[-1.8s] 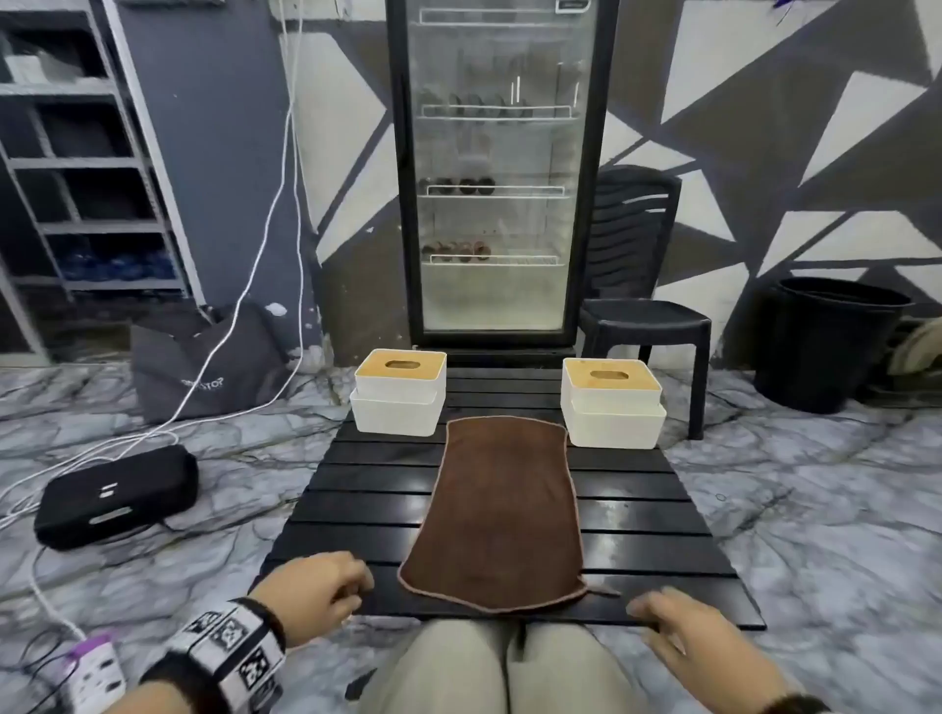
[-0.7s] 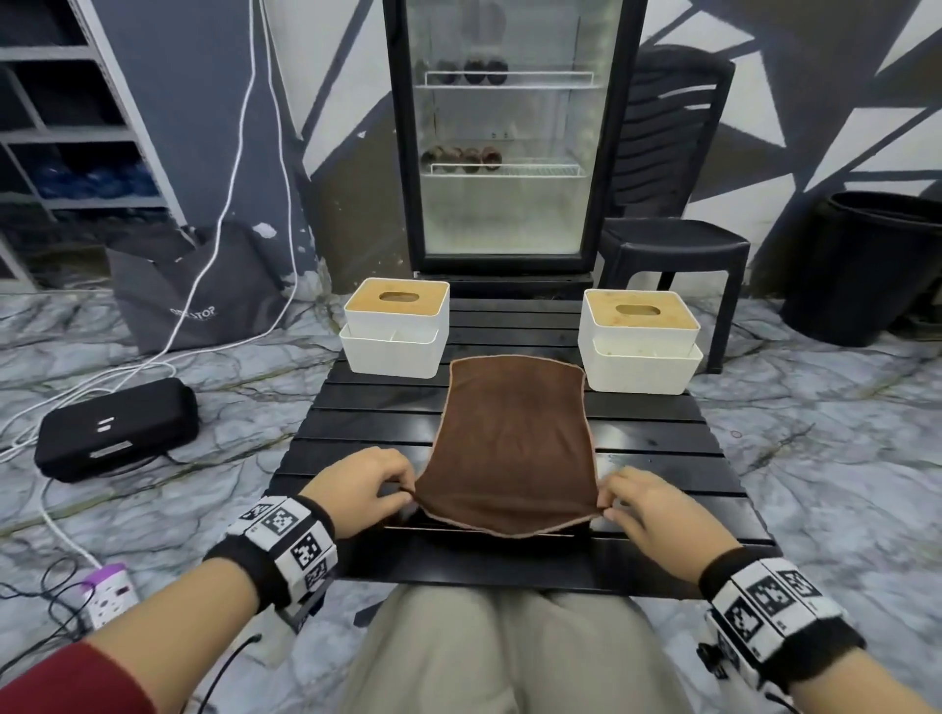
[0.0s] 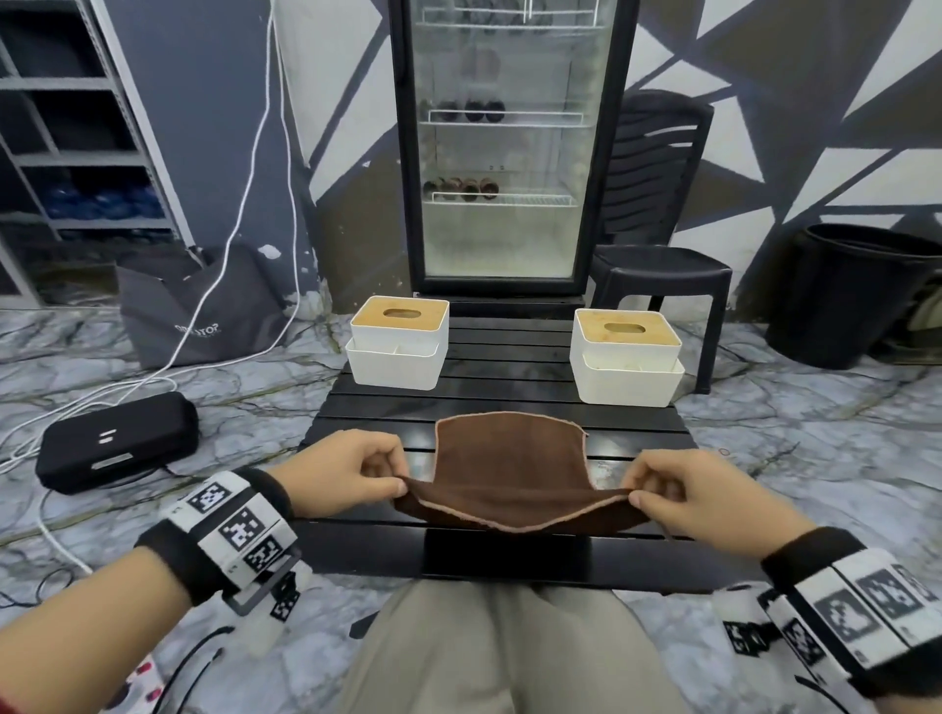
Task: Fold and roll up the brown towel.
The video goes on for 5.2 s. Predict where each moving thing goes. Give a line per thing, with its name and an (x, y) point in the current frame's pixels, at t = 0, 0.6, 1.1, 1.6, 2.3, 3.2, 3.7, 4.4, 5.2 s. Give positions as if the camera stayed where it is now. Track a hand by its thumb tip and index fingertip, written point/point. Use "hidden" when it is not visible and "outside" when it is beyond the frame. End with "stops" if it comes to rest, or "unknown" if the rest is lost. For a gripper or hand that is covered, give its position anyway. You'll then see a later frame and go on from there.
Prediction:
brown towel: (512, 474) (512, 467) (512, 468) (511, 463) (509, 459) (511, 465) (510, 464) (510, 469) (552, 463)
left hand: (406, 487)/(401, 486) (434, 420)/(430, 421) (439, 422)/(439, 421) (440, 422)/(439, 413) (435, 491)/(436, 485) (429, 448)/(428, 447) (435, 445)/(436, 444) (445, 454)/(437, 447) (530, 440)/(526, 430)
right hand: (630, 498)/(626, 505) (582, 422)/(579, 422) (570, 418)/(569, 420) (571, 426)/(564, 420) (584, 505)/(577, 497) (593, 452)/(586, 449) (583, 444)/(580, 442) (587, 508)/(596, 449) (586, 509)/(596, 449)

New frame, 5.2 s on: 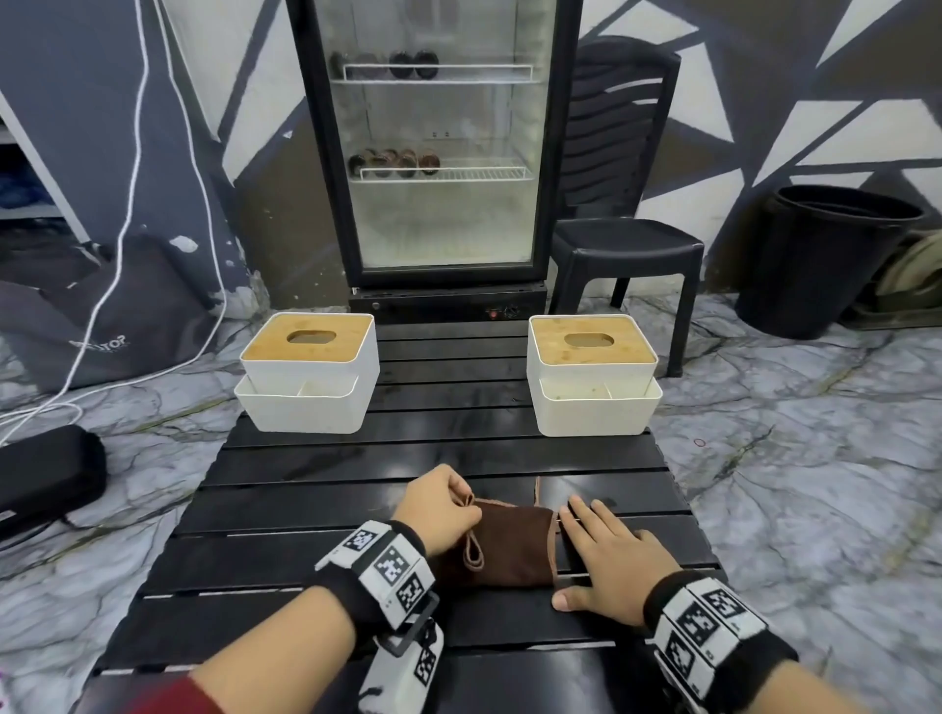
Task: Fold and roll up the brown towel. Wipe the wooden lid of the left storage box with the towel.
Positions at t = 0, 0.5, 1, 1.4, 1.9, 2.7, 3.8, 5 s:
brown towel: (500, 545) (488, 543) (486, 541) (477, 537) (446, 542) (452, 541) (453, 545) hidden
left hand: (473, 507)/(466, 498) (454, 496)/(442, 474) (398, 546)/(384, 479) (399, 547)/(384, 479) (400, 548)/(384, 479) (400, 548)/(384, 479) (407, 581)/(389, 485) (324, 446)/(319, 398)
right hand: (547, 597)/(558, 504) (533, 537)/(539, 488) (521, 531)/(523, 509) (497, 509)/(510, 505) (438, 514)/(446, 490) (454, 548)/(442, 516) (448, 574)/(437, 508) (421, 451)/(428, 393)

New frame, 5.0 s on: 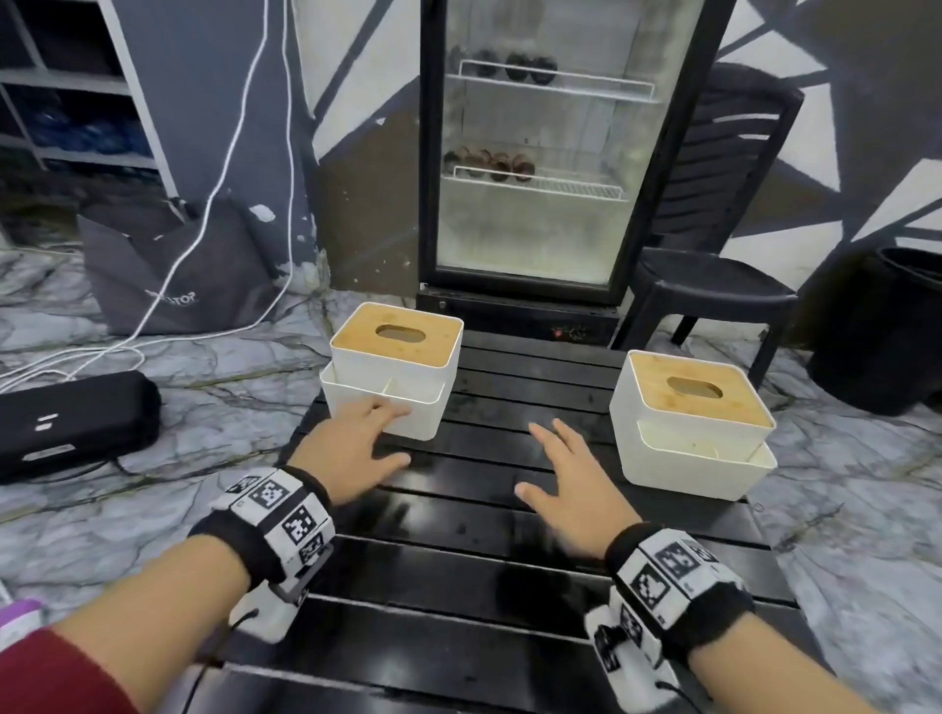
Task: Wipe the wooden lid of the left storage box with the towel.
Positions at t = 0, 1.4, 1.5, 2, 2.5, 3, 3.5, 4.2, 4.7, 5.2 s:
brown towel: hidden (738, 610) (738, 610) (738, 610) (738, 610) (700, 606) (692, 594) (547, 569) (552, 513) (557, 517)
white storage box with wooden lid: (393, 369) (481, 452) (501, 486) (554, 576) (558, 578) (542, 556) (524, 561) (487, 572) stops
left hand: (411, 456)/(409, 402) (435, 491)/(429, 404) (451, 530)/(444, 436) (494, 642)/(489, 525) (513, 599)/(487, 500) (527, 488)/(484, 453) (500, 493)/(466, 455) (465, 496)/(435, 440) stops
right hand: (516, 483)/(528, 419) (520, 521)/(534, 437) (545, 564)/(556, 474) (606, 682)/(623, 575) (659, 606)/(660, 546) (683, 608)/(704, 566) (707, 621)/(691, 580) (536, 599)/(527, 546) (555, 524)/(538, 496) (561, 526)/(542, 497)

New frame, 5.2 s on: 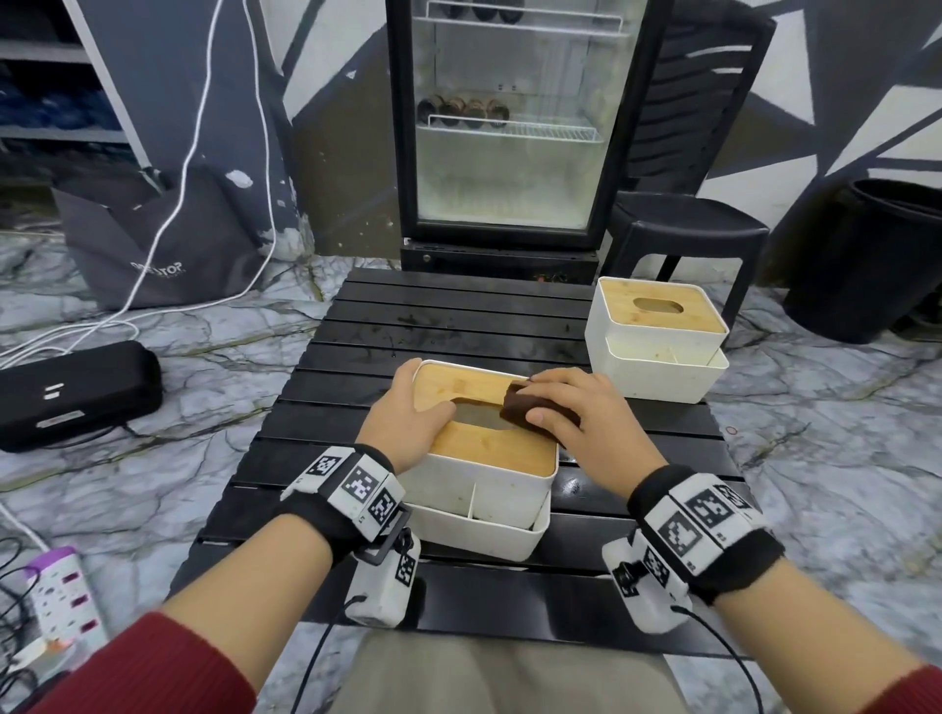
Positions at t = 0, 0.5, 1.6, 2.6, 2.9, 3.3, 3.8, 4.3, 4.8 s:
brown towel: (530, 408) (523, 438) (528, 408) (513, 457) (520, 404) (524, 377) (526, 455) (522, 437) (524, 379)
white storage box with wooden lid: (477, 459) (475, 459) (466, 448) (481, 441) stops
left hand: (448, 399)/(424, 357) (449, 400)/(422, 355) (478, 416)/(403, 358) (487, 411)/(467, 368) stops
right hand: (531, 409)/(515, 389) (522, 445)/(504, 416) (524, 410)/(525, 383) (509, 462)/(493, 437) (517, 405)/(504, 384) (521, 376)/(511, 356) (522, 461)/(502, 437) (522, 442)/(504, 417) (523, 380)/(508, 358)

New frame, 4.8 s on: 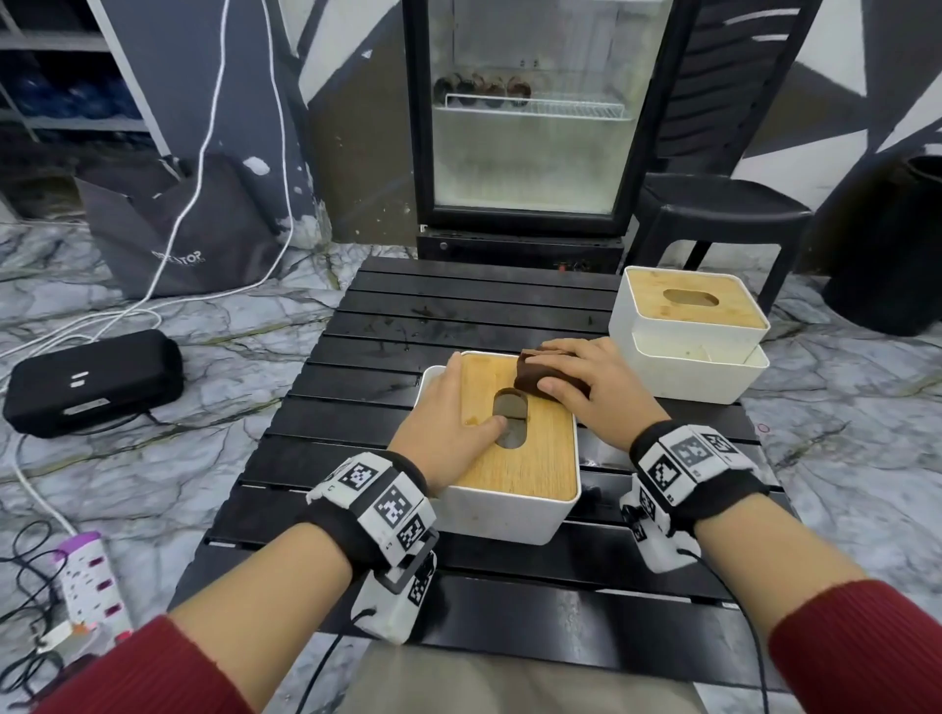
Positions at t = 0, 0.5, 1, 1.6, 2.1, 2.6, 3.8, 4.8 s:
brown towel: (543, 378) (559, 384) (567, 448) (545, 448) (549, 388) (555, 438) (553, 391) (526, 452)
white storage box with wooden lid: (499, 446) (499, 441) (492, 437) (492, 438) (496, 437) (495, 437) (498, 438) (482, 456)
left hand: (504, 413)/(482, 359) (501, 421)/(450, 356) (465, 394)/(410, 342) (472, 394)/(436, 342) (472, 392)/(437, 341) (474, 394)/(438, 341) (474, 395)/(440, 344) (468, 408)/(397, 354)
right hand: (543, 380)/(526, 356) (553, 384)/(551, 356) (553, 445)/(542, 422) (537, 451)/(518, 424) (544, 390)/(530, 370) (549, 444)/(530, 416) (548, 395)/(533, 370) (517, 454)/(499, 426)

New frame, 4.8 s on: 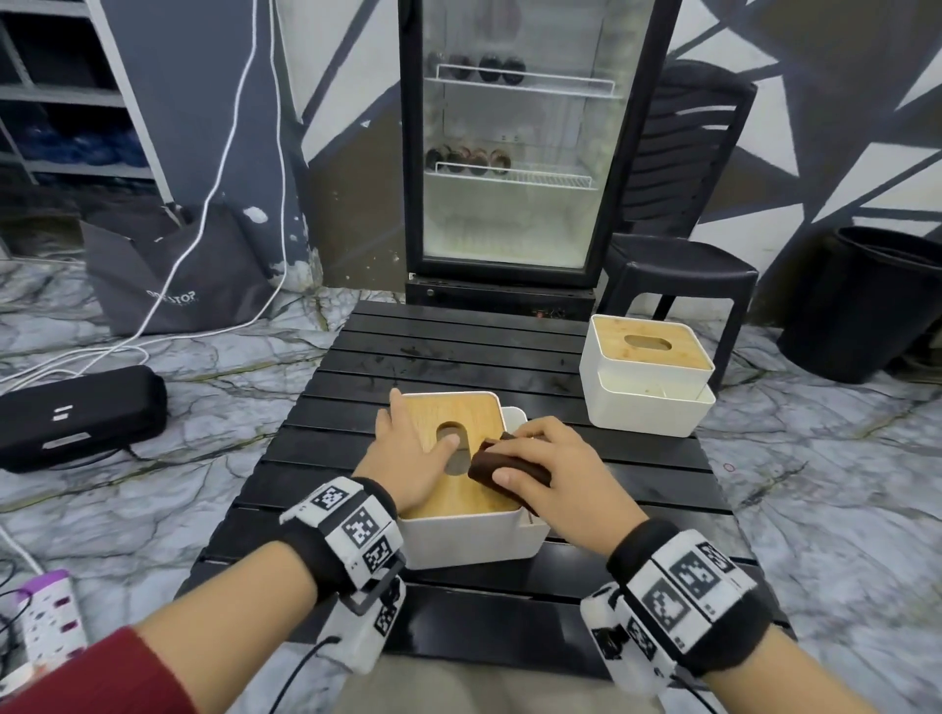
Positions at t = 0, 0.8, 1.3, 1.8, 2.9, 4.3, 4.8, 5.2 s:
brown towel: (502, 468) (500, 439) (506, 412) (494, 475) (508, 413) (619, 512) (612, 540) (612, 542)
white storage box with wooden lid: (464, 478) (475, 479) (478, 479) (478, 479) (478, 479) (485, 479) (480, 480) (488, 480)
left hand: (452, 433)/(389, 385) (466, 430)/(436, 376) (465, 429)/(436, 376) (466, 430)/(440, 380) (467, 430)/(439, 376) (467, 420)/(432, 377) (475, 418)/(448, 374) (575, 478)/(549, 417)
right hand: (494, 469)/(479, 446) (496, 440)/(483, 420) (504, 411)/(492, 393) (489, 477)/(471, 454) (503, 415)/(492, 392) (607, 507)/(593, 483) (608, 546)/(592, 516) (606, 548)/(590, 516)

